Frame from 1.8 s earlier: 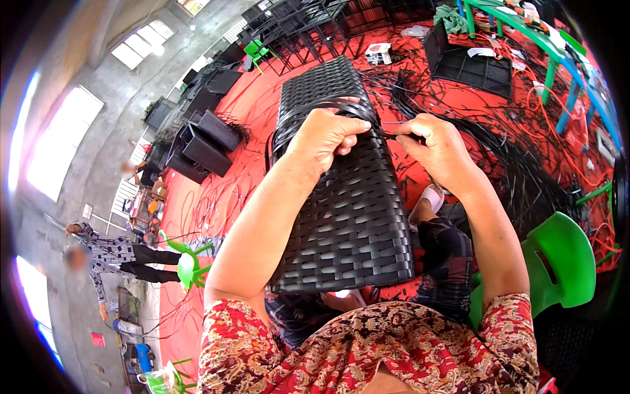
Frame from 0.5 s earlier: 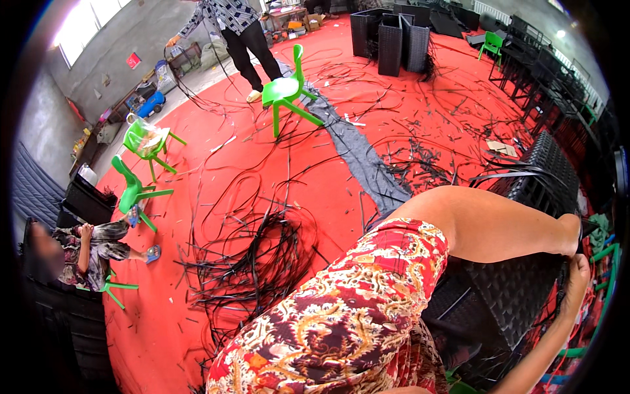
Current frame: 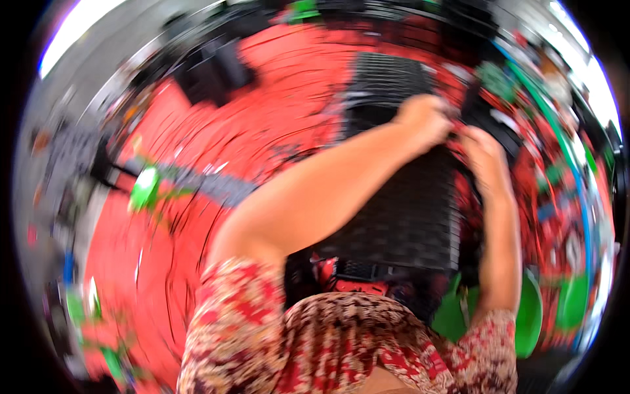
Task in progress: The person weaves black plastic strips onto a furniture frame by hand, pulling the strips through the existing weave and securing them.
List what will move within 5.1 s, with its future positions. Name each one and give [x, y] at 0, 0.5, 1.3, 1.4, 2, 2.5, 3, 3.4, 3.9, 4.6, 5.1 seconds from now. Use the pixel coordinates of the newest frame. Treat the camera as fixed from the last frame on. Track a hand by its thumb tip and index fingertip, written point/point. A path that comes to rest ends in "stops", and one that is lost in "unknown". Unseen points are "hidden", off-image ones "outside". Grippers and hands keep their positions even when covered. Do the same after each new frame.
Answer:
black woven furniture frame: [399, 182] [394, 174] [397, 165] [399, 166] [408, 173] [405, 172] [403, 166] [401, 165] [400, 166] [402, 169] [405, 165]
black plastic strip: [455, 128] [446, 137] [454, 118] [442, 112] [439, 119] [435, 121] [460, 112] [485, 131] [412, 112] [414, 115] [405, 111]
left hand: [449, 128]/[446, 129] [445, 123]/[444, 121] [437, 117]/[440, 105] [436, 108]/[437, 94] [419, 126]/[432, 105] [424, 129]/[428, 94] [420, 123]/[418, 93] [418, 122]/[415, 94] [409, 113]/[416, 84] [392, 112]/[406, 85] [401, 118]/[410, 86]
right hand: [463, 139]/[458, 140] [446, 138]/[445, 144] [462, 124]/[463, 124] [453, 121]/[451, 124] [443, 126]/[452, 136] [440, 130]/[442, 130] [470, 105]/[468, 111] [501, 122]/[497, 128] [416, 113]/[415, 118] [422, 119]/[429, 113] [411, 112]/[413, 107]

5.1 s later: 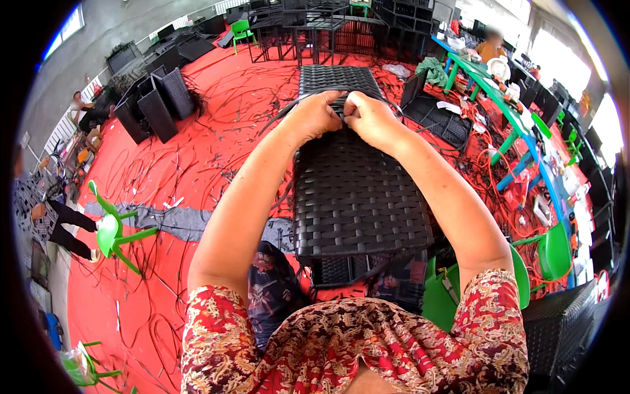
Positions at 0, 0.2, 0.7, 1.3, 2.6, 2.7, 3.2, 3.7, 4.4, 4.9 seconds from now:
black woven furniture frame: [352, 169] [356, 170] [352, 170] [346, 171] [325, 181] [324, 182] [325, 185] [321, 184] [333, 187] [334, 188]
black plastic strip: [344, 118] [338, 116] [331, 121] [335, 123] [326, 121] [325, 123] [323, 128] [314, 138] [325, 136] [330, 140]
left hand: [341, 126]/[345, 94] [332, 111]/[328, 84] [315, 118]/[327, 87] [324, 128]/[322, 96] [318, 129]/[323, 127] [317, 128]/[321, 126] [320, 132]/[320, 127] [310, 141]/[309, 133] [331, 136]/[331, 143] [332, 139]/[333, 138]
right hand: [349, 118]/[351, 113] [341, 109]/[343, 110] [338, 121]/[342, 112] [343, 121]/[346, 115] [328, 115]/[328, 99] [328, 116]/[326, 101] [321, 125]/[323, 113] [320, 114]/[323, 115] [317, 129]/[328, 127] [321, 128]/[330, 128]

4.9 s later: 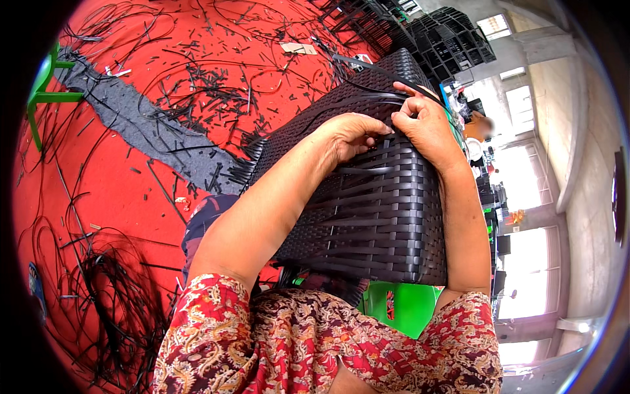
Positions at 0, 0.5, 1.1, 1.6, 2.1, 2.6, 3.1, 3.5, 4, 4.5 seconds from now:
black woven furniture frame: [372, 179] [374, 180] [376, 180] [426, 178] [393, 168] [386, 169] [378, 162] [384, 158] [385, 166] [390, 169]
black plastic strip: [390, 130] [384, 133] [383, 139] [329, 137] [277, 129] hidden hidden hidden hidden hidden
black plastic strip: hidden hidden hidden hidden hidden hidden [450, 156] [432, 144] [475, 170] [460, 193]
left hand: [386, 128]/[386, 128] [384, 130]/[387, 127] [380, 132]/[379, 130] [314, 136]/[316, 137] [258, 146]/[262, 146] [408, 144]/[410, 124] [400, 145]/[403, 121] [399, 133]/[402, 115] [434, 136]/[429, 127] [429, 135]/[420, 135]
right hand: [398, 117]/[406, 125] [399, 121]/[409, 129] [395, 122]/[405, 127] [506, 169]/[491, 169] [448, 187]/[447, 179] [418, 169]/[428, 150] [443, 173]/[443, 168] [429, 152]/[430, 149] [513, 199]/[511, 189] [501, 232]/[504, 226]

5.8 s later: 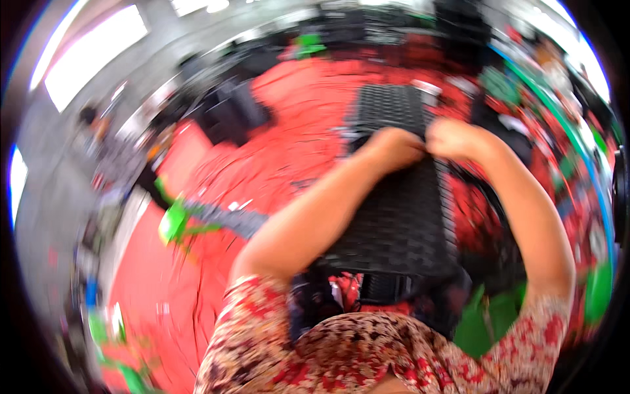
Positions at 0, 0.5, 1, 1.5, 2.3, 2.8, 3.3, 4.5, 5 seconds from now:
black woven furniture frame: [399, 192] [420, 202] [426, 201] [402, 201] [402, 195] [402, 194] [405, 194] [400, 190] [393, 190]
black plastic strip: [427, 146] [445, 137] [445, 136] [431, 139] [410, 135] [409, 145] [390, 130] [370, 136] [378, 145]
left hand: [408, 154]/[409, 154] [432, 154]/[434, 150] [431, 154]/[436, 150] [421, 142]/[419, 140] [395, 148]/[396, 144] [402, 151]/[400, 146] [388, 130]/[389, 133] [363, 137]/[365, 139] [368, 149]/[371, 153]
right hand: [427, 150]/[434, 151] [453, 143]/[459, 141] [450, 142]/[446, 144] [441, 143]/[439, 139] [416, 135]/[421, 137] [413, 145]/[414, 145] [395, 133]/[397, 138] [375, 133]/[378, 130] [383, 139]/[388, 135]

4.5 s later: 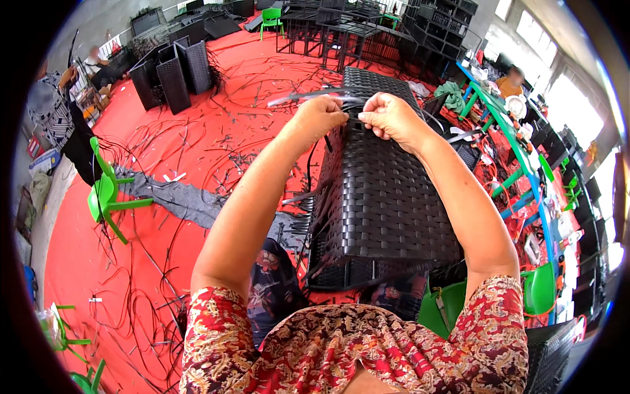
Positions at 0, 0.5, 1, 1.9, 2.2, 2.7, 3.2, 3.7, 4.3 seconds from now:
black woven furniture frame: [379, 177] [377, 177] [368, 180] [364, 190] [364, 190] [349, 195] [369, 182] [387, 187] [365, 172]
black plastic strip: [353, 116] [360, 127] [358, 124] [364, 134] [363, 138] [361, 148] [343, 199] hidden hidden
left hand: [346, 116]/[344, 118] [348, 129]/[349, 134] [352, 124]/[353, 125] [363, 144]/[366, 138] [364, 141]/[370, 134] [348, 156]/[353, 153] [327, 207]/[327, 208] [357, 143]/[365, 135] [399, 128]/[397, 127]
right hand: [363, 114]/[365, 111] [370, 122]/[375, 119] [361, 123]/[362, 120] [359, 123]/[358, 108] [365, 130]/[375, 131] [367, 109]/[365, 111] [397, 146]/[397, 131] [383, 163]/[376, 151] [413, 143]/[415, 141]

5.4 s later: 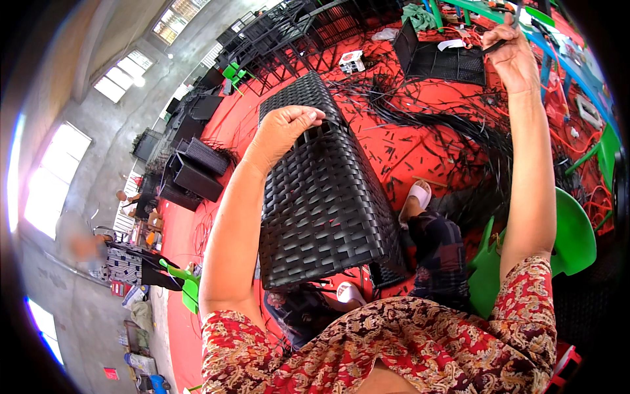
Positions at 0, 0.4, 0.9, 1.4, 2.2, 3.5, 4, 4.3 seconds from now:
black plastic strip: [413, 79] [416, 109] [361, 128] [343, 137] [329, 117] [346, 128] [335, 131] [336, 129]
left hand: [316, 115]/[322, 118] [303, 121]/[314, 124] [313, 136]/[312, 135] [325, 146]/[331, 138] [331, 137]/[333, 129] [327, 136]/[326, 133] [325, 137]/[322, 133] [329, 129]/[329, 131]
right hand: [515, 26]/[504, 16] [513, 61]/[505, 57] [411, 142]/[407, 144] [401, 133]/[402, 139] [330, 110]/[332, 116] [355, 126]/[356, 126] [347, 132]/[347, 129] [348, 134]/[348, 130]

